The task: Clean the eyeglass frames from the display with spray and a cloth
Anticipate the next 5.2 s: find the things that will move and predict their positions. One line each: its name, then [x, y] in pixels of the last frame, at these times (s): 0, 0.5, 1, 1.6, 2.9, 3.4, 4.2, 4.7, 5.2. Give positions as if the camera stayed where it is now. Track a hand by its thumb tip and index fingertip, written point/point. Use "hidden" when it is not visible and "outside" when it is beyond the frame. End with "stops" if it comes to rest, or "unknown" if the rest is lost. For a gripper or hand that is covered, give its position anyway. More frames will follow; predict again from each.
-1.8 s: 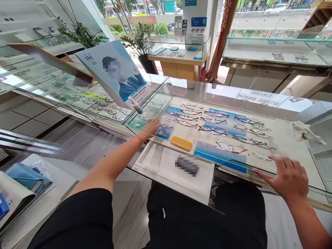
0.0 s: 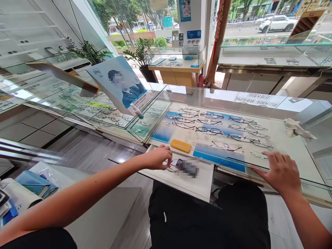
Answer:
dark purple thin-rimmed eyeglasses: [176, 167] [166, 123] [171, 120] [167, 120] [162, 118] stops
reddish metal eyeglasses with tag: hidden hidden hidden hidden [173, 116] [173, 116] [174, 148] [176, 147] [172, 102]
left hand: [167, 165]/[167, 167] [157, 124]/[156, 126] [160, 119]/[160, 120] [156, 124]/[158, 121] [169, 119]/[169, 121] [173, 119]/[173, 117] [167, 149]/[167, 150] [171, 149]/[167, 152] [167, 104]/[167, 106]

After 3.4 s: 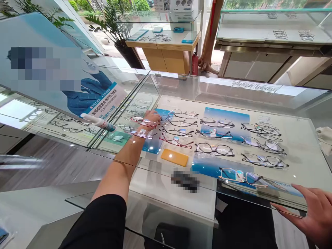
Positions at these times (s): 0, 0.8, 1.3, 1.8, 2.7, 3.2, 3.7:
reddish metal eyeglasses with tag: [163, 118] [167, 167] [167, 207] [157, 105] [160, 118] [151, 129] [151, 129]
white drawer with glass front panel: [172, 190] [172, 190] [172, 190] [172, 190] [172, 190] [172, 190] [173, 181]
left hand: [163, 122]/[162, 119] [158, 171]/[157, 171] [157, 221]/[150, 221] [149, 109]/[149, 112] [149, 118]/[150, 118] [138, 240]/outside [158, 217]/[116, 203]

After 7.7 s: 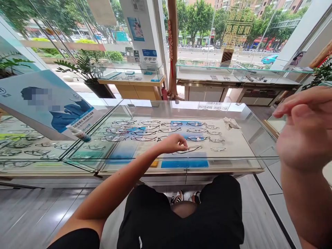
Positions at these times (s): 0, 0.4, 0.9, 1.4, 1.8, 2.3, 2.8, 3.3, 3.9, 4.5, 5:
gold metal eyeglasses with dark temple tips: [189, 149] [183, 106] [184, 112] [186, 113] [185, 115] [189, 113] [188, 111] [189, 112] [183, 111] [194, 108] [196, 107]
left hand: [188, 148]/[186, 150] [182, 104]/[182, 107] [183, 109]/[182, 112] [183, 110]/[183, 112] [184, 111]/[183, 114] [184, 111]/[183, 114] [181, 108]/[181, 111] [177, 106]/[177, 109] [181, 109]/[181, 112] [156, 115]/[151, 110] [87, 129]/[75, 127]
right hand: [284, 104]/[276, 107] [196, 103]/[198, 110] [184, 110]/[185, 112] [187, 111]/[186, 110] [198, 105]/[197, 103] [189, 109]/[189, 111] [191, 109]/[191, 112] [195, 110]/[198, 106] [181, 113]/[180, 109] [187, 112]/[188, 109] [189, 110]/[191, 107]

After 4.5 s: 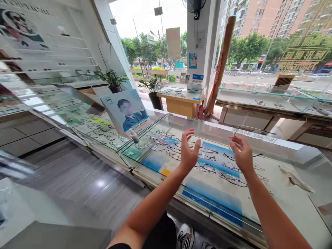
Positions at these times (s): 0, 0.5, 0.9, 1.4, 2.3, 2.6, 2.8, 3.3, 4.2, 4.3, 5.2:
gold metal eyeglasses with dark temple tips: [236, 137] [240, 138] [242, 135] [238, 137] [224, 144] [223, 143] [223, 143] [234, 136] [250, 136] [255, 136] [304, 145]
small spray bottle: [134, 136] [130, 138] [150, 127] [210, 130] [214, 137] [214, 138] [215, 138] [218, 142] [201, 130] stops
left hand: [198, 139]/[193, 133] [140, 134]/[134, 131] [157, 125]/[156, 126] [208, 117]/[211, 135] [220, 133]/[215, 141] [220, 133]/[216, 142] [220, 132]/[216, 141] [226, 140]/[219, 146] [202, 133]/[202, 131] [202, 134]/[201, 131] [200, 135]/[198, 130]
right hand: [229, 142]/[230, 138] [233, 141]/[235, 137] [236, 139]/[237, 137] [234, 138]/[232, 137] [223, 143]/[221, 143] [222, 143]/[220, 143] [222, 143]/[220, 143] [234, 137]/[231, 138] [255, 133]/[251, 133] [260, 134]/[256, 133] [310, 143]/[306, 142]

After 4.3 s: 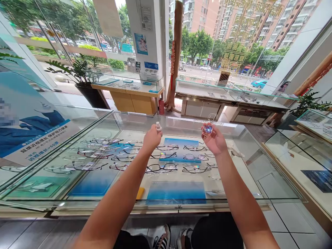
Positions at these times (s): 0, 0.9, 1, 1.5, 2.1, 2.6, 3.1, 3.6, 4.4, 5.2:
gold metal eyeglasses with dark temple tips: [209, 127] [239, 128] [242, 129] [252, 129] [256, 130] [211, 127] [189, 130] stops
beige cleaning cloth: [235, 152] [235, 152] [235, 152] [239, 152] [214, 136] [162, 132] [168, 131] [174, 134] [172, 135] [177, 137]
left hand: [160, 133]/[159, 130] [159, 134]/[156, 129] [161, 133]/[155, 124] [230, 152]/[236, 147] [211, 131]/[210, 134] [165, 124]/[164, 121] [161, 119]/[170, 121] [172, 131]/[175, 128] [171, 129]/[173, 130] [179, 138]/[179, 135]
right hand: [212, 124]/[209, 124] [242, 126]/[240, 125] [246, 126]/[244, 125] [257, 127]/[255, 126] [262, 128]/[260, 127] [215, 124]/[213, 123] [192, 129]/[188, 129] [194, 128]/[191, 128] [193, 128]/[190, 129] [192, 129]/[188, 129]

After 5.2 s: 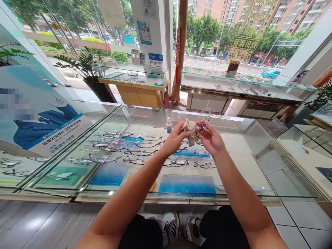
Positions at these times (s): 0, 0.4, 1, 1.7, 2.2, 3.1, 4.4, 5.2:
gold metal eyeglasses with dark temple tips: [203, 124] [203, 122] [203, 121] [199, 123] [198, 124] [200, 123] [189, 131] [187, 130]
beige cleaning cloth: [190, 131] [195, 131] [196, 140] [192, 137] [190, 140] [191, 136] [188, 127] [188, 126]
left hand: [192, 132]/[191, 129] [198, 135]/[192, 139] [201, 135]/[197, 140] [194, 128]/[197, 132] [194, 129]/[197, 130] [188, 124]/[191, 131] [187, 123]/[188, 130] [189, 130]/[190, 125]
right hand: [206, 122]/[201, 123] [202, 124]/[199, 124] [202, 124]/[199, 125] [196, 127]/[192, 127] [196, 128]/[195, 129] [201, 125]/[198, 126] [188, 136]/[186, 139] [188, 135]/[187, 138]

